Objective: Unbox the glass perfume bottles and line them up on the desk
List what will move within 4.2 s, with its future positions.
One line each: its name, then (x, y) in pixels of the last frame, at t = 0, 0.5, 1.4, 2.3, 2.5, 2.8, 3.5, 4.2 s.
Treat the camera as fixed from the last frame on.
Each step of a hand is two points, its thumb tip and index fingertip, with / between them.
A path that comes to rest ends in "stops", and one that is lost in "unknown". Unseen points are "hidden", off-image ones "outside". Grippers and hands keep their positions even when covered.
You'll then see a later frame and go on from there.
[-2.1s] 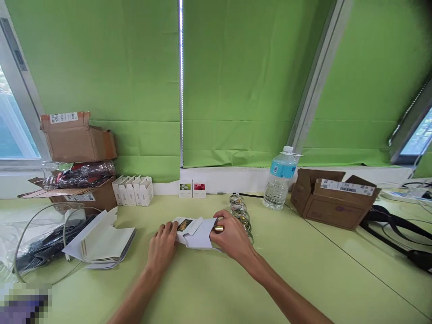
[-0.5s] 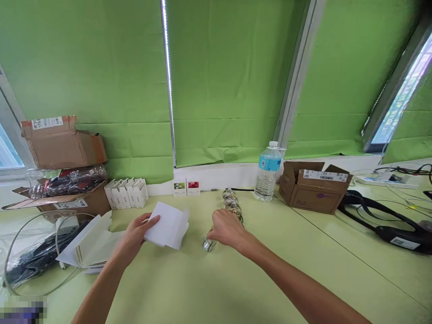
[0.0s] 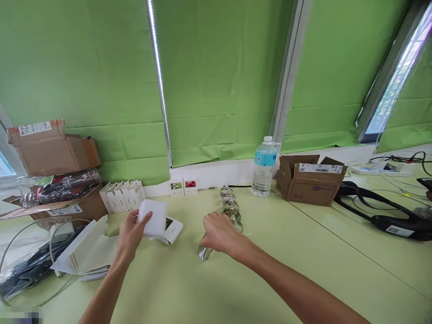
glass perfume bottle with gold collar: (205, 251) (203, 256) (204, 249) (203, 247) (206, 245) (220, 245) (237, 240) (238, 241)
gold bottle cap: hidden hidden hidden (225, 259) (231, 270) (234, 283) (248, 265) (251, 254)
left hand: (152, 211)/(145, 211) (171, 222)/(170, 220) (203, 252)/(202, 246) (204, 250)/(202, 242) (207, 249)/(204, 241) (221, 249)/(219, 242) (235, 240)/(232, 230) (237, 238)/(239, 237)
right hand: (210, 243)/(211, 238) (202, 250)/(204, 243) (200, 230)/(213, 237) (233, 263)/(230, 266) (239, 276)/(236, 277) (244, 285)/(241, 288) (259, 267)/(256, 272) (261, 258)/(257, 263)

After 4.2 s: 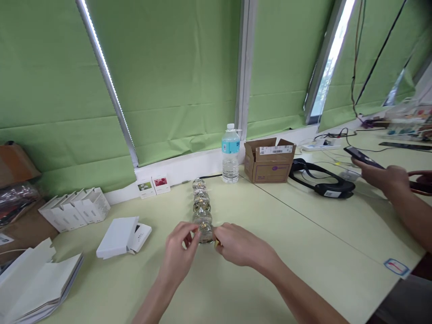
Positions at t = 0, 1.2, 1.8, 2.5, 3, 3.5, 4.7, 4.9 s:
white cardboard liner: (117, 237) (117, 237) (117, 237) (117, 237) (117, 237) (102, 243) (126, 236) (77, 233)
gold bottle cap: (217, 243) hidden (209, 246) (206, 244) hidden hidden hidden hidden
left hand: (200, 232)/(203, 230) (198, 252)/(203, 254) (197, 251)/(203, 254) (154, 222)/(155, 217) (112, 242)/(105, 244) (121, 249)/(126, 244) (118, 255)/(136, 233) (74, 260)/(96, 239)
right hand: (225, 245)/(222, 250) (225, 249)/(211, 252) (219, 255)/(222, 262) (203, 263)/(217, 272) (192, 266)/(201, 275) (177, 268)/(180, 274) (175, 245)/(172, 245) (170, 257)/(167, 256)

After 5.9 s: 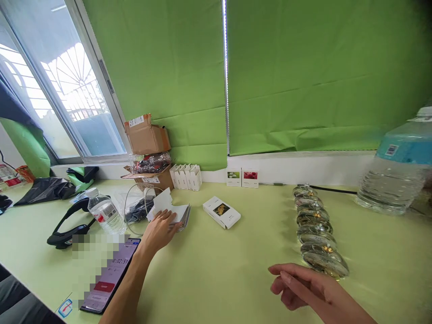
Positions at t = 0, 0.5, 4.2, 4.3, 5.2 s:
white perfume box with green flower picture: (234, 177) (234, 177) (237, 178) (236, 177) (254, 220)
left hand: (179, 225)/(179, 217) (189, 236)/(180, 220) (236, 185)/(235, 170) (234, 183)/(235, 171) (249, 215)/(247, 210)

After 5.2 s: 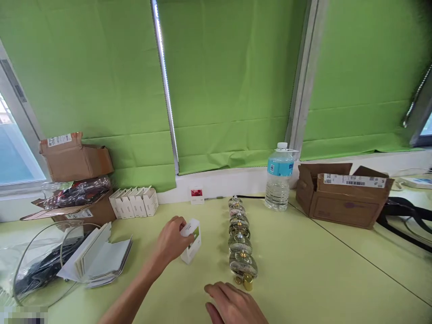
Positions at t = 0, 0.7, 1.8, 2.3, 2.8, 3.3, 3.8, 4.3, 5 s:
white perfume box with green flower picture: (191, 241) (195, 266) (189, 261) (186, 261) (186, 258) (192, 265) (191, 263) (190, 266) (192, 268)
left hand: (187, 236)/(186, 231) (197, 282)/(200, 240) (192, 273)/(184, 241) (193, 273)/(184, 243) (196, 267)/(180, 244) (189, 261)/(186, 241) (190, 263)/(184, 242) (179, 247)/(186, 249) (186, 262)/(188, 253)
right hand: (216, 304)/(206, 297) (205, 287)/(202, 258) (199, 262)/(199, 265) (195, 270)/(196, 266) (198, 250)/(198, 258) (202, 230)/(196, 225) (201, 234)/(200, 237) (196, 245)/(207, 260) (197, 258)/(200, 261)

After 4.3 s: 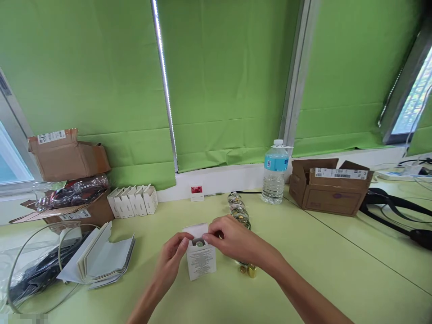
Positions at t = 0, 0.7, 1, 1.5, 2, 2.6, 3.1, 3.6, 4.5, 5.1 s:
white perfume box with green flower picture: (201, 257) (202, 259) (202, 258) (201, 257) (198, 248) (195, 248) (195, 248) (194, 249) (190, 242) (188, 239)
glass perfume bottle with silver collar: hidden hidden hidden hidden hidden hidden hidden hidden (194, 243) (212, 257)
silver bottle cap: (200, 243) (200, 248) (200, 246) hidden hidden hidden hidden hidden (204, 236) (217, 239)
left hand: (189, 240)/(195, 242) (197, 253)/(197, 245) (196, 252)/(185, 249) (192, 250)/(188, 238) (192, 261)/(194, 248) (181, 261)/(189, 247) (181, 262)/(190, 249) (181, 262)/(190, 248) (176, 255)/(183, 242) (181, 251)/(179, 237)
right hand: (206, 236)/(217, 250) (207, 248)/(209, 252) (215, 243)/(218, 247) (203, 238)/(204, 251) (201, 247)/(210, 253) (202, 248)/(202, 250) (201, 249)/(199, 252) (203, 251)/(199, 252) (204, 242)/(204, 242) (219, 246)/(224, 248)

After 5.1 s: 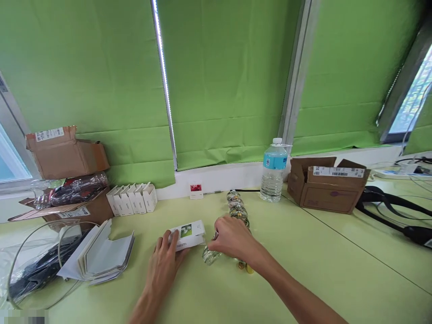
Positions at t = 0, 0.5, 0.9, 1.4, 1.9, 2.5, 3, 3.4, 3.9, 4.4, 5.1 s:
glass perfume bottle with silver collar: (211, 254) (209, 266) (208, 266) (208, 264) (208, 266) (208, 265) (211, 265) (211, 265) (211, 264) (206, 262) (207, 268)
silver bottle cap: (216, 236) (212, 240) (209, 243) (215, 237) (211, 246) (211, 245) (229, 233) (229, 244) (207, 306) stops
left hand: (181, 248)/(178, 234) (209, 271)/(206, 254) (206, 269)/(203, 265) (207, 269)/(205, 256) (206, 269)/(207, 256) (207, 268)/(208, 255) (209, 268)/(208, 257) (210, 268)/(208, 258) (210, 268)/(208, 256) (209, 269)/(210, 257) (213, 270)/(213, 262)
right hand: (218, 243)/(222, 245) (212, 257)/(214, 256) (203, 248)/(215, 253) (212, 241)/(223, 250) (214, 252)/(215, 255) (215, 250)/(220, 256) (230, 240)/(229, 236) (231, 254)/(229, 250) (217, 315)/(214, 310) (214, 271)/(218, 277) (211, 254)/(213, 265)

